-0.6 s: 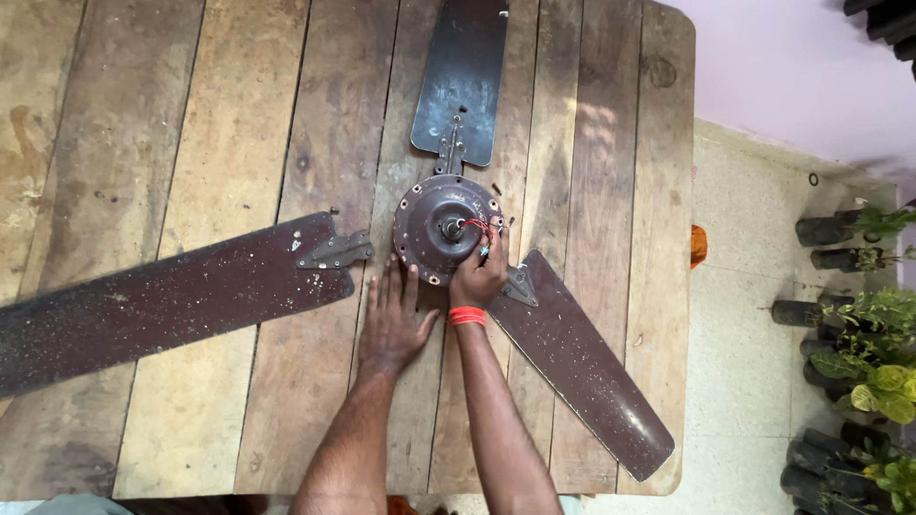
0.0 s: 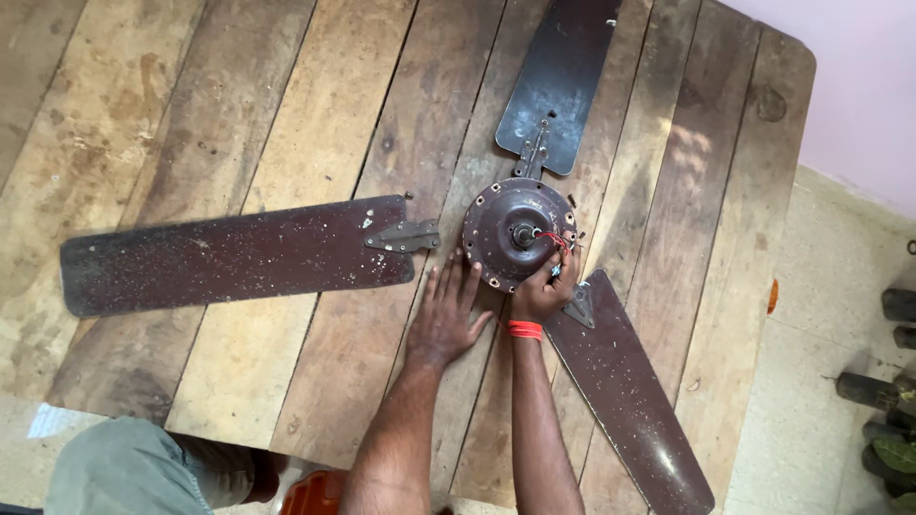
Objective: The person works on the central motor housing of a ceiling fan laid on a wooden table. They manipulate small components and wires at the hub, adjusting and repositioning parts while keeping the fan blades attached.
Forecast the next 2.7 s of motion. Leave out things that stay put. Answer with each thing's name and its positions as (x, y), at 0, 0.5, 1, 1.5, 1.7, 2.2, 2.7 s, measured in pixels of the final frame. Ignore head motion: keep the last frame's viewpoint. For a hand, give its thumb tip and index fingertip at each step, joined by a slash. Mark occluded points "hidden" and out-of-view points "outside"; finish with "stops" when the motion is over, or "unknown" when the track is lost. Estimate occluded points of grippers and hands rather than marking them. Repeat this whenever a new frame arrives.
right hand: (556, 254)/(564, 241) (562, 237)/(563, 221) (510, 257)/(525, 244) (476, 223)/(486, 212) (479, 221)/(490, 203) (465, 231)/(464, 219) (482, 226)/(488, 215)

